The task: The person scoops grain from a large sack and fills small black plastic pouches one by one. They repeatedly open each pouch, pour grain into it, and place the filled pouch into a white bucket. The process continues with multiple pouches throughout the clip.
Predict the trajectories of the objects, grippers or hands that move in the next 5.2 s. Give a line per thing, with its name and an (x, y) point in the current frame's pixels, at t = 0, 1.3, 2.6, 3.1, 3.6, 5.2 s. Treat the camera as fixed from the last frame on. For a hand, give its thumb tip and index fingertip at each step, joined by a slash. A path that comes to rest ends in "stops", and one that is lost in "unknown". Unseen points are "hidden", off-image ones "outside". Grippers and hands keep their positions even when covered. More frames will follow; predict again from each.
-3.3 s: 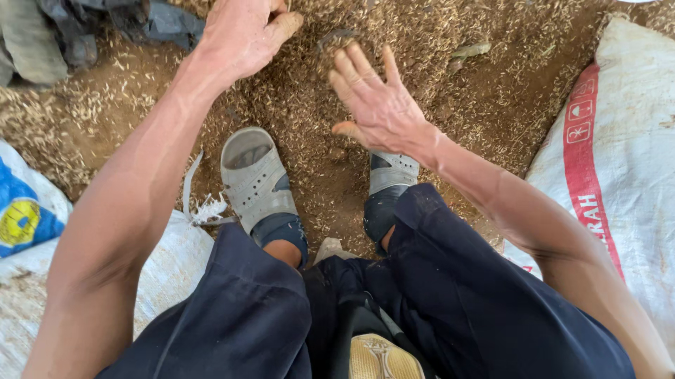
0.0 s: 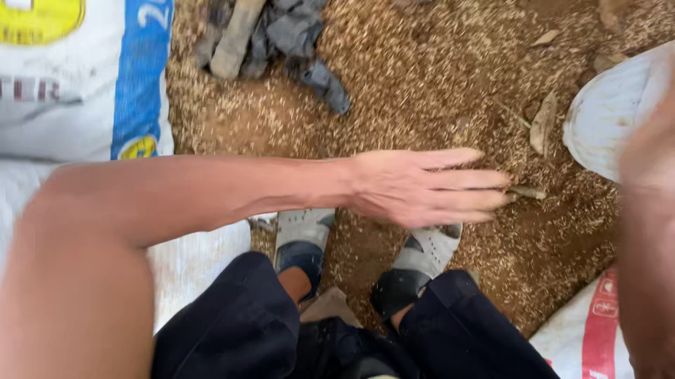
black plastic pouch: (322, 84) (366, 110) (355, 86) (303, 85) (400, 149) (359, 108)
left hand: (435, 209)/(486, 208) (362, 89)/(363, 98) unknown
right hand: (606, 93)/(666, 41) (390, 171)/(398, 147) (391, 84)/(399, 96) (362, 116)/(377, 76) (431, 174)/(429, 147) (411, 109)/(426, 76)

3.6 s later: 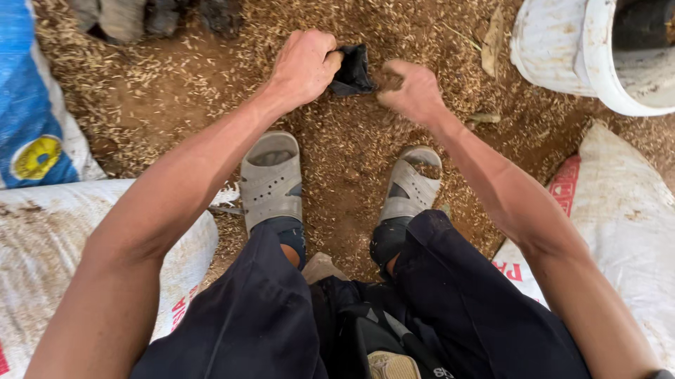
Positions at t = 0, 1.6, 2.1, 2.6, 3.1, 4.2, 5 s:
black plastic pouch: (351, 69) (298, 31) (329, 52) (339, 55) (337, 45) (265, 6) (370, 73)
left hand: (336, 57)/(329, 63) (283, 10)/outside (312, 42)/(316, 20) (321, 40)/(318, 29) (306, 38)/(315, 22) outside (351, 50)/(346, 65)
right hand: (384, 97)/(377, 69) (353, 27)/outside (373, 121)/(371, 86) (393, 102)/(388, 90) (374, 38)/outside (326, 94)/(328, 42) (405, 88)/(403, 80)

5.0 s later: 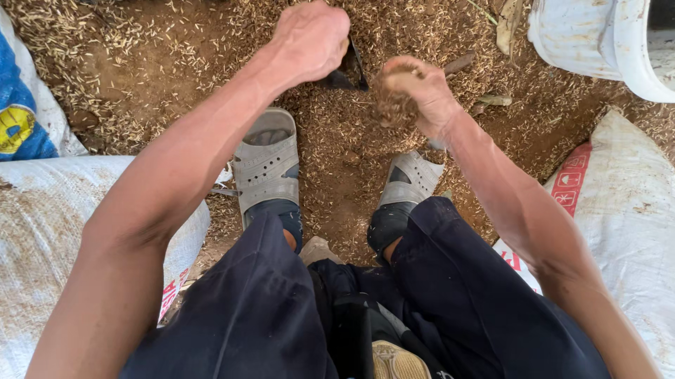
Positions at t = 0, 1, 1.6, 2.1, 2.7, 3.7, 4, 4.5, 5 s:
black plastic pouch: (348, 68) (342, 79) (358, 71) (364, 77) (367, 65) (380, 64) (376, 83) (378, 66) (379, 93)
left hand: (330, 41)/(325, 57) (302, 53)/(299, 65) (329, 67)/(317, 69) (331, 66)/(320, 74) (341, 65)/(333, 76) (357, 66)/(355, 64) (346, 70)/(344, 80) (344, 73)/(342, 75) (359, 75)/(360, 72)
right hand: (386, 86)/(385, 76) (371, 76)/(367, 76) (381, 83)/(394, 69) (396, 135)/(376, 107) (387, 92)/(385, 62) (382, 64)/(372, 41) (395, 79)/(391, 70) (390, 57)/(382, 48) (385, 63)/(370, 45)

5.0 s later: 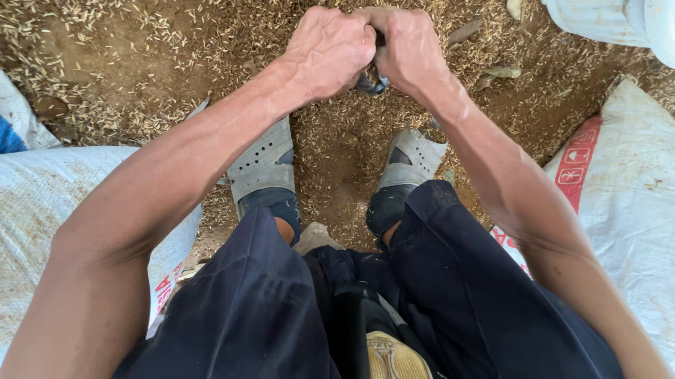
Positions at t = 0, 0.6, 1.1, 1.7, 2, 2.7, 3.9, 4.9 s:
black plastic pouch: (370, 72) (377, 76) (372, 57) (370, 61) (368, 63) (370, 78) (380, 72) (386, 52)
left hand: (348, 52)/(349, 49) (359, 55)/(357, 49) (335, 43)/(334, 49) (344, 48)/(341, 54) (364, 27)/(356, 42) (387, 28)/(379, 34) (357, 44)/(353, 53) (358, 23)/(358, 17)
right hand: (376, 38)/(359, 18) (379, 34)/(371, 18) (383, 56)/(387, 25) (383, 57)/(393, 38) (382, 24)/(369, 0) (390, 27)/(382, 23) (398, 33)/(390, 31) (404, 64)/(414, 48)

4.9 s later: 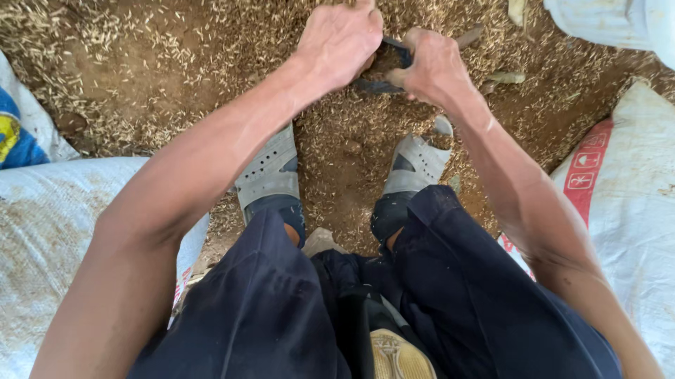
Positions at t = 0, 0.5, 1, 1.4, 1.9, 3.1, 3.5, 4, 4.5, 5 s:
black plastic pouch: (382, 66) (384, 47) (384, 47) (384, 47) (405, 51) (384, 53) (379, 53) (379, 53) (391, 48) (343, 37)
right hand: (402, 76)/(412, 60) outside outside (286, 100)/(272, 54) (389, 113)/(390, 85) (352, 142)/(375, 93) (372, 141)/(356, 121) (443, 60)/(434, 48) (429, 32)/(426, 44) (392, 16)/(387, 25)

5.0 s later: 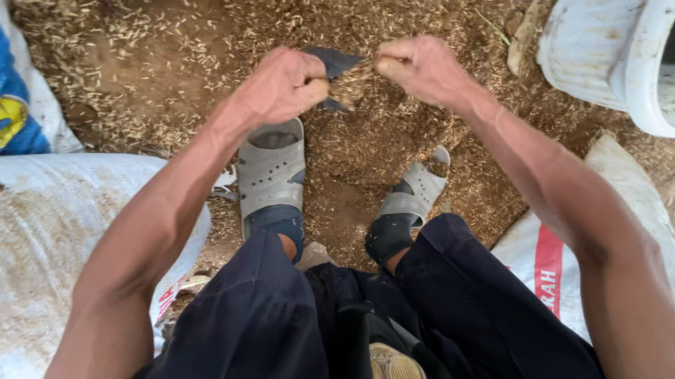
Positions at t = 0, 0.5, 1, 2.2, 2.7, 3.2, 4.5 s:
black plastic pouch: (343, 78) (352, 91) (359, 73) (353, 75) (361, 71) (357, 82) (362, 86)
left hand: (318, 85)/(305, 100) (326, 106)/(306, 119) (325, 76)/(314, 85) (324, 70)/(332, 49) (339, 57)/(345, 50) (352, 70)/(349, 47) (334, 77)/(338, 73)
right hand: (387, 64)/(382, 71) (389, 91)/(396, 96) (390, 83)/(398, 58) (373, 100)/(382, 41) (349, 147)/(347, 89) (382, 110)/(390, 87) (396, 101)/(405, 63)

